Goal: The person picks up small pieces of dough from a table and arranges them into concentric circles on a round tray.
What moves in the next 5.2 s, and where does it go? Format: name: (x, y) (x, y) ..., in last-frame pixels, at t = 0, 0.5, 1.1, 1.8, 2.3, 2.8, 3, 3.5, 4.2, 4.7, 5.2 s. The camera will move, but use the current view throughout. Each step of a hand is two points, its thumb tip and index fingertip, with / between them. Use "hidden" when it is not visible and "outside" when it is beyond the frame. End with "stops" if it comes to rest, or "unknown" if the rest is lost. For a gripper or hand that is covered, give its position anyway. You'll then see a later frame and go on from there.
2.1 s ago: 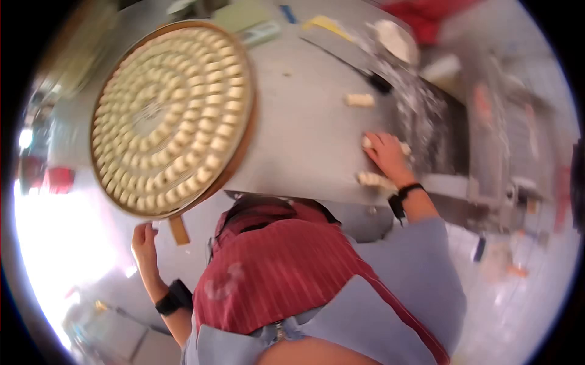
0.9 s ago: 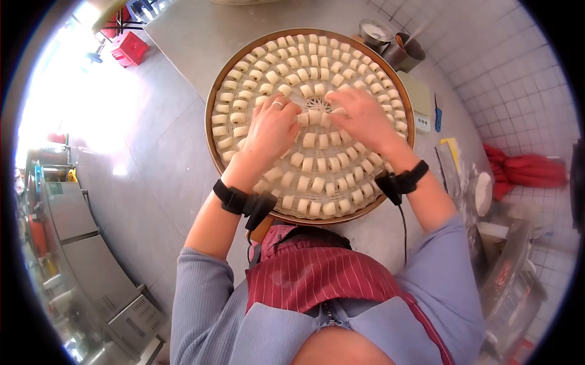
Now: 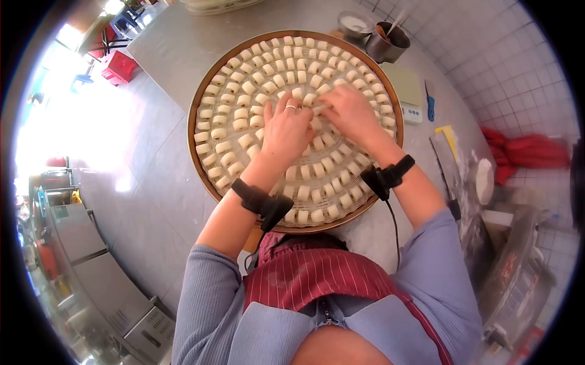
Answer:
row of cut dough pieces: (315, 122) (305, 125) (300, 126) stops
small dough piece: hidden hidden hidden hidden (434, 214) (389, 133) (296, 114) (319, 110) stops
small dough piece: hidden hidden hidden hidden hidden hidden hidden hidden (442, 228) (428, 214) (430, 213)
left hand: (308, 129)/(308, 116) (294, 130)/(292, 115) (281, 121)/(277, 107) (249, 140)/(244, 128) (240, 162)/(235, 153) (215, 177)/(210, 170) (206, 179)/(203, 173) (190, 190)/(187, 184) (220, 175)/(216, 168) (263, 116)/(264, 106) (303, 98)/(314, 90)
right hand: (324, 110)/(323, 103) (323, 123)/(320, 115) (310, 124)/(306, 114) (392, 151)/(395, 138) (435, 221)/(440, 209) (399, 148)/(395, 136) (302, 116)/(294, 113) (360, 102)/(350, 90) (435, 240)/(443, 226) (433, 216)/(435, 204) (430, 217)/(433, 204)

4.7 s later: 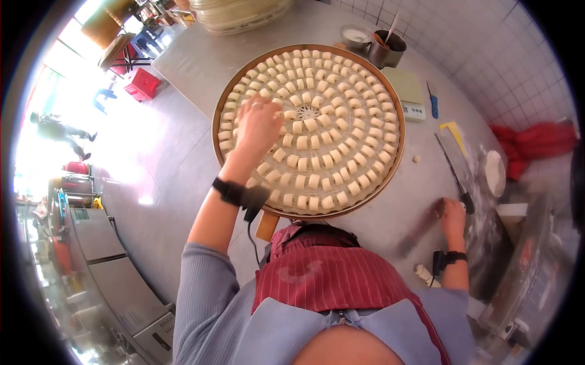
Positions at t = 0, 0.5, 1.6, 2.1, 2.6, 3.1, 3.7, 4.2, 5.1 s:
small dough piece: (440, 207) (441, 205) (438, 198) (434, 195) (431, 160) (282, 97) (275, 102) (275, 102) hidden
left hand: (277, 114)/(277, 105) (312, 101)/(321, 93) (304, 92)/(313, 87) (295, 99)/(294, 93) (288, 97)/(293, 90) (283, 117)/(284, 108) (243, 132)/(241, 125) (234, 182)/(232, 185) (238, 180)/(233, 189)
right hand: (445, 209)/(446, 197) (442, 210)/(444, 196) (438, 201)/(443, 187) (434, 197)/(439, 183) (430, 166)/(434, 150) (296, 100)/(288, 98) (298, 101)/(292, 102) (291, 99)/(287, 97) (271, 80)/(269, 80)

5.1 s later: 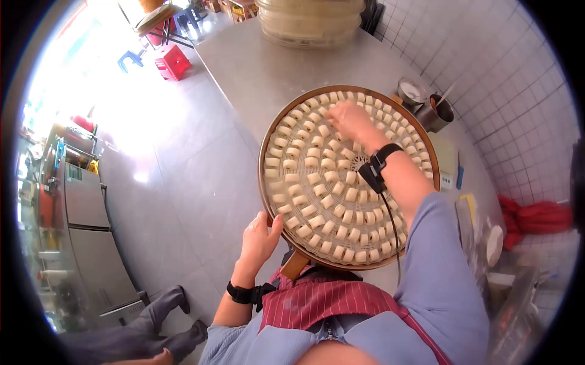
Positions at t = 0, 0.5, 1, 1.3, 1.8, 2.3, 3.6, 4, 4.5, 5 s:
right hand: (334, 118)/(331, 117) (324, 126)/(323, 122) (316, 138)/(319, 133) (317, 138)/(320, 135) (313, 149)/(318, 145) (310, 144)/(315, 144) (320, 155)/(323, 151) (312, 151)/(318, 147) (308, 153)/(313, 151) (302, 129)/(306, 128)

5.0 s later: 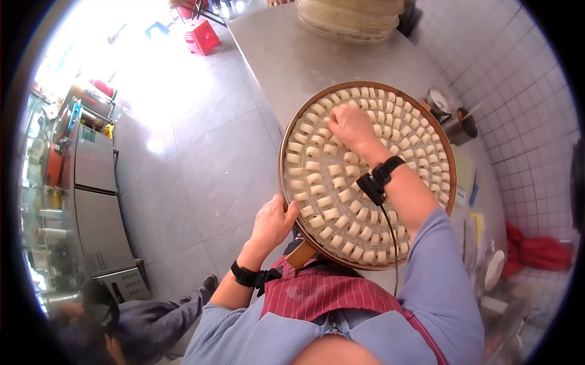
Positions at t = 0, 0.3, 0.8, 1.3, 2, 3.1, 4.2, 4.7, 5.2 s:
right hand: (330, 119)/(335, 119) (334, 115)/(338, 114) (337, 111)/(340, 110) (325, 128)/(329, 127) (339, 136)/(344, 132) (331, 140)/(336, 138) (315, 142)/(323, 139) (313, 163)/(315, 159) (317, 175)/(316, 169)

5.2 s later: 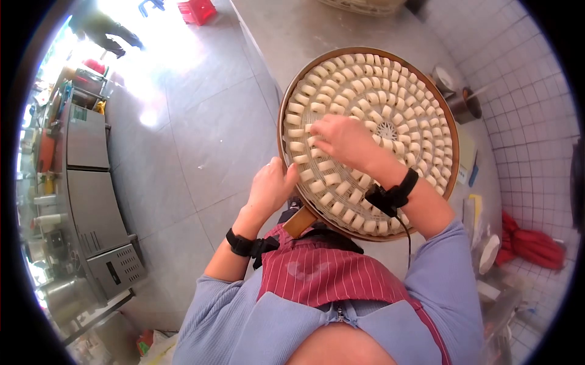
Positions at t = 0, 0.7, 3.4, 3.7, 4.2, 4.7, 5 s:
small dough piece: hidden hidden hidden (447, 270) (447, 270) (473, 234) (389, 134)
left hand: (294, 163)/(279, 169) (294, 164)/(281, 170) (295, 166)/(282, 167) (293, 159)/(284, 163) (284, 155)/(275, 157) (291, 164)/(276, 167) (295, 163)/(279, 170)
right hand: (319, 137)/(318, 131) (324, 152)/(324, 148) (412, 286)/(425, 283) (430, 296)/(438, 295) (442, 277)/(449, 277) (471, 234)/(476, 229) (398, 137)/(396, 129)

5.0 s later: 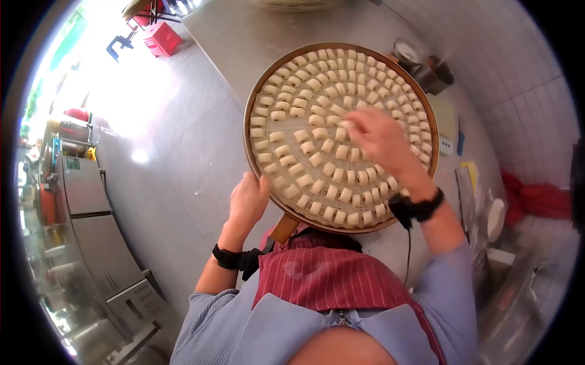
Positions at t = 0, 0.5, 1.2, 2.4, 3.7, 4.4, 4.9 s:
small dough piece: (346, 124) (272, 125) (278, 120) (278, 120) hidden hidden hidden
small dough piece: (461, 244) (461, 244) (461, 244) (461, 244) (461, 244) (462, 225) (394, 136)
right hand: (354, 125)/(350, 118) (274, 124)/(270, 122) (298, 90)/(298, 88) (306, 89)/(309, 88) (448, 276)/(455, 272) (457, 224)/(464, 226) (393, 139)/(395, 126)

